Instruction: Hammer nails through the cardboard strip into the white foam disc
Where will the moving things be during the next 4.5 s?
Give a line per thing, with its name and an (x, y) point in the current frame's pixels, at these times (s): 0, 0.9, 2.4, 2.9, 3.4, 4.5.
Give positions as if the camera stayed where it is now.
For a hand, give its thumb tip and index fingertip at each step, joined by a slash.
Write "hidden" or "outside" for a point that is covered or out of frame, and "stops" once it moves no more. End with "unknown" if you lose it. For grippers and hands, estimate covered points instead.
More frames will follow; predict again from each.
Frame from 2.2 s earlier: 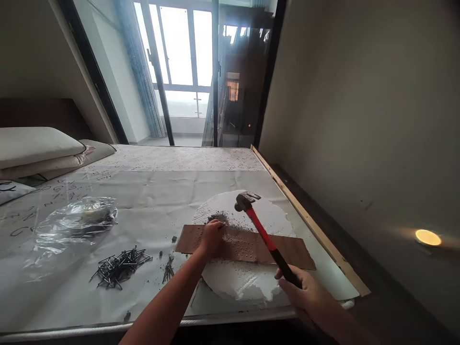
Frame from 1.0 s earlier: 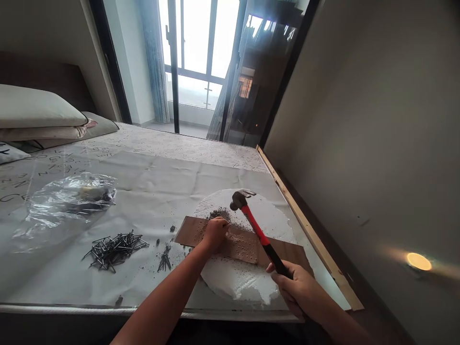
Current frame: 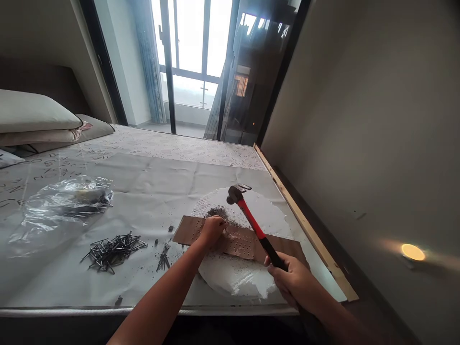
red and black claw hammer: (258, 231) (247, 250) (296, 275) (290, 267) (285, 260) (257, 246)
left hand: (227, 225)/(225, 232) (211, 216)/(214, 212) (226, 228)/(225, 232) (230, 222)/(231, 223) (230, 225)/(233, 227) (228, 227)/(231, 230)
right hand: (264, 271)/(265, 271) (262, 289)/(263, 286) (318, 339)/(306, 334) unknown

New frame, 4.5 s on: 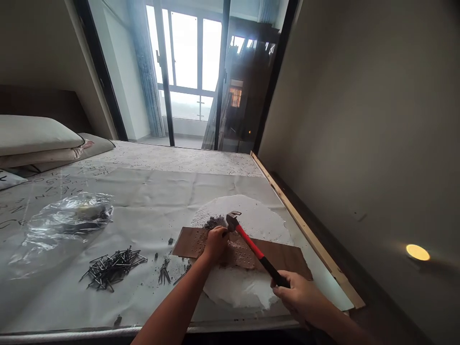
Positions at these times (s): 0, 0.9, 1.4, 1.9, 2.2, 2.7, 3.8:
red and black claw hammer: (256, 251) (263, 235) (261, 241) (270, 256) (285, 279) (296, 288) (299, 279)
left hand: (228, 234)/(232, 237) (229, 233)/(232, 235) (227, 235)/(231, 234) (181, 233)/(183, 228) (163, 271)/(164, 273) (180, 272)/(182, 276) (236, 231)/(237, 234)
right hand: (273, 286)/(275, 288) (274, 278)/(276, 278) (275, 283)/(277, 282) (286, 305)/(284, 307) (301, 339)/(297, 338) outside (323, 342)/(317, 344)

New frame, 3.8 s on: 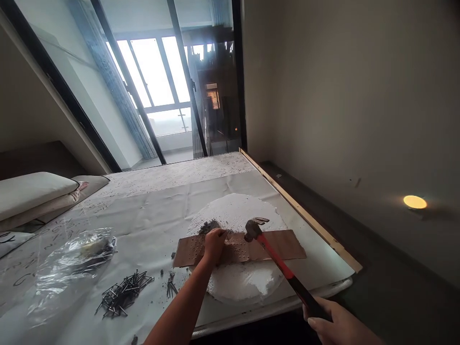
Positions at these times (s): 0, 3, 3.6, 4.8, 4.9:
small metal nail: hidden hidden (166, 278) (231, 236) (232, 236)
left hand: (226, 233)/(229, 236) (166, 294)/(167, 299) (168, 278)/(170, 283) (231, 235)/(234, 237) (232, 236)/(235, 237)

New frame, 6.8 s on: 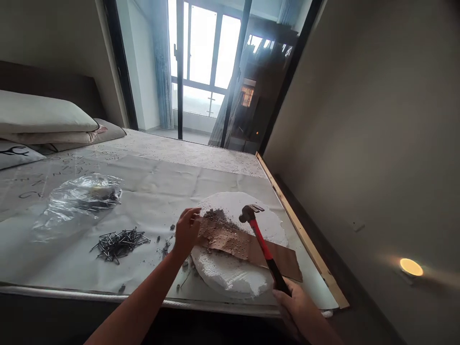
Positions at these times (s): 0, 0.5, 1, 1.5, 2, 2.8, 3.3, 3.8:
red and black claw hammer: (265, 249) (271, 263) (275, 275) (275, 275) (276, 275) (281, 251) (266, 249) (274, 241)
small metal nail: hidden hidden (162, 249) (234, 225) (241, 229) stops
left hand: (198, 218)/(202, 211) (162, 258)/(160, 261) (167, 250)/(164, 255) (236, 225)/(235, 230) (242, 227)/(243, 229) (240, 231)/(242, 235) stops

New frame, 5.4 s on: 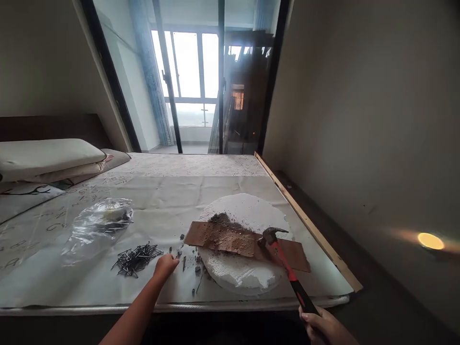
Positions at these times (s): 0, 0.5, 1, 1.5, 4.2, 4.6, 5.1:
small metal nail: hidden (233, 228) (247, 227) (249, 230) hidden hidden hidden
small metal nail: hidden hidden hidden hidden (184, 256) (234, 230) (251, 228)
left hand: (177, 262)/(176, 266) (234, 228)/(232, 231) (249, 226)/(250, 228) (249, 230)/(250, 232) (189, 260)/(188, 257) (235, 232)/(234, 236) (252, 227)/(253, 229)

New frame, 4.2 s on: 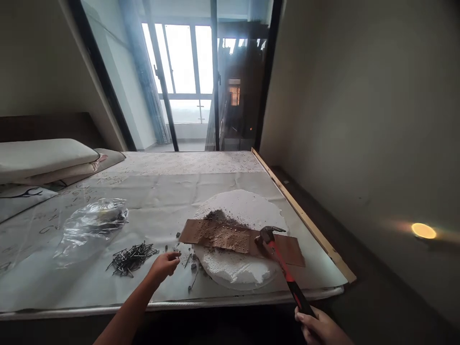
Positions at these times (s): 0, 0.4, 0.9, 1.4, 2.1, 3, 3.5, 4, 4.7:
red and black claw hammer: (285, 268) (286, 268) (287, 265) (287, 266) (275, 231) (275, 251) (282, 260) (290, 270) (290, 268)
small metal nail: (178, 255) (227, 228) (245, 224) (247, 226) (246, 225) hidden hidden hidden hidden
small metal nail: hidden hidden hidden hidden hidden hidden hidden (188, 250) (248, 225)
left hand: (183, 259)/(183, 256) (228, 229)/(228, 233) (246, 223)/(247, 225) (247, 224)/(249, 227) (246, 226)/(247, 230) (211, 226)/(214, 222) (188, 262)/(188, 264) (186, 258)/(189, 254) (249, 222)/(250, 226)
right hand: (296, 311)/(294, 316) (295, 306)/(297, 313) (297, 306)/(295, 310) (297, 305)/(299, 316) (283, 264)/(287, 270) (284, 284)/(292, 296) unknown

